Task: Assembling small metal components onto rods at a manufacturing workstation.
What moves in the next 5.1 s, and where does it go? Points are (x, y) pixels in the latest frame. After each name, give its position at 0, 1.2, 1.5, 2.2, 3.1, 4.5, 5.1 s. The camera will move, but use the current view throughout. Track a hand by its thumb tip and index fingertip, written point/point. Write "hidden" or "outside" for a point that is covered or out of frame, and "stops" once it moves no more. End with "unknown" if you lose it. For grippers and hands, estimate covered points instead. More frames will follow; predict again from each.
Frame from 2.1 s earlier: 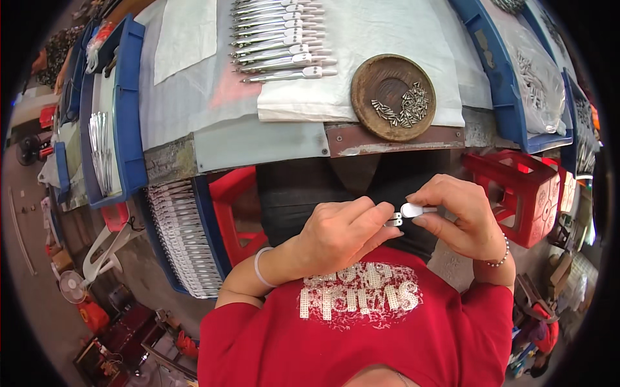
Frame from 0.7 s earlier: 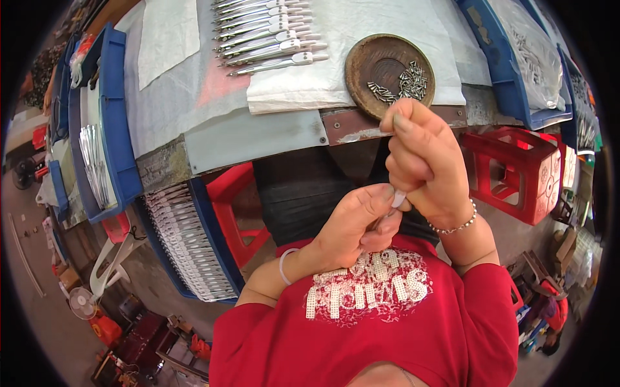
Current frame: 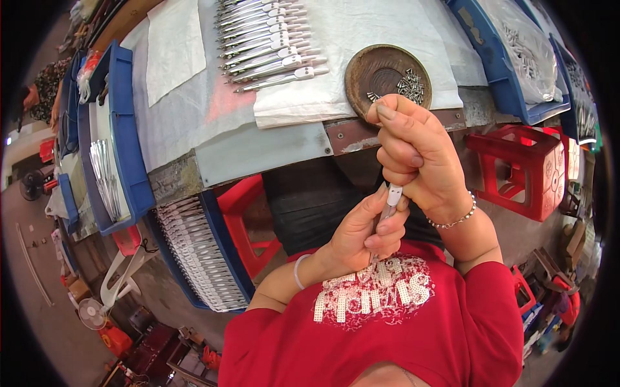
silver metal rod assembly: (385, 220) (381, 185) (382, 169) (380, 166) (369, 161) (343, 173) (356, 175)
white plastic cap with stem: (394, 195) (392, 157) (394, 135) (393, 133) (381, 127) (353, 142) (366, 137)
left hand: (377, 187)/(401, 207) (372, 148)/(400, 168) (370, 128)/(403, 147) (368, 121)/(400, 143) (358, 121)/(387, 142) (333, 140)/(363, 153) (352, 143)/(368, 155)
right hand: (389, 107)/(377, 118) (377, 59)/(364, 73) (382, 31)/(364, 43) (381, 26)/(362, 42) (384, 28)/(365, 33) (393, 108)/(392, 99) (378, 145)/(381, 140)

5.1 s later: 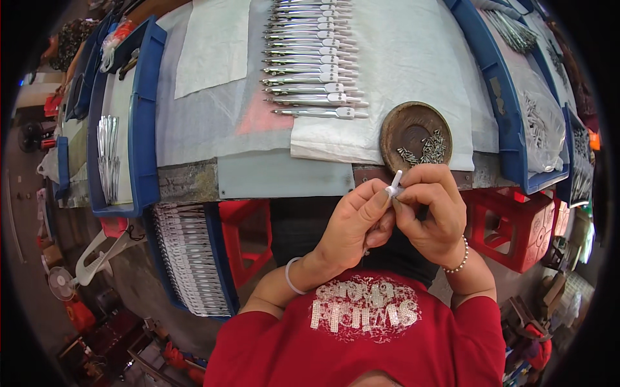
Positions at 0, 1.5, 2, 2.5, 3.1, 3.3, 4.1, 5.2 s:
silver metal rod assembly: (377, 221) (377, 226) (380, 224) (383, 231) (380, 235) (364, 244) (315, 111) (305, 110)
white plastic cap with stem: (392, 189) (391, 204) (394, 199) (399, 206) (395, 212) hidden hidden (358, 113)
left hand: (379, 192)/(390, 204) (375, 200)/(396, 215) (379, 192)/(399, 207) (386, 204)/(395, 214) (380, 206)/(402, 210) (368, 212)/(390, 207) (249, 216)/(260, 184) (405, 322)/(416, 317)
right hand: (400, 198)/(406, 196) (426, 142)/(427, 135) (414, 208)/(416, 199) (406, 216)/(412, 206) (415, 200)/(409, 182) (398, 241)/(382, 221) (348, 117)/(347, 110) (440, 207)/(445, 198)

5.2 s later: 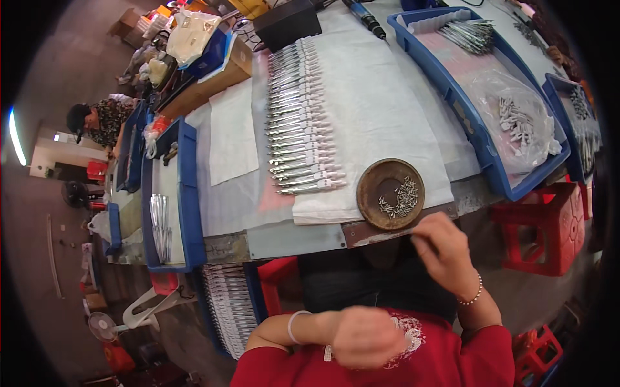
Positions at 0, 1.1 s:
left hand: (390, 343)/(397, 337) (352, 228)/(351, 142)
right hand: (420, 240)/(420, 232) (446, 193)/(442, 189)

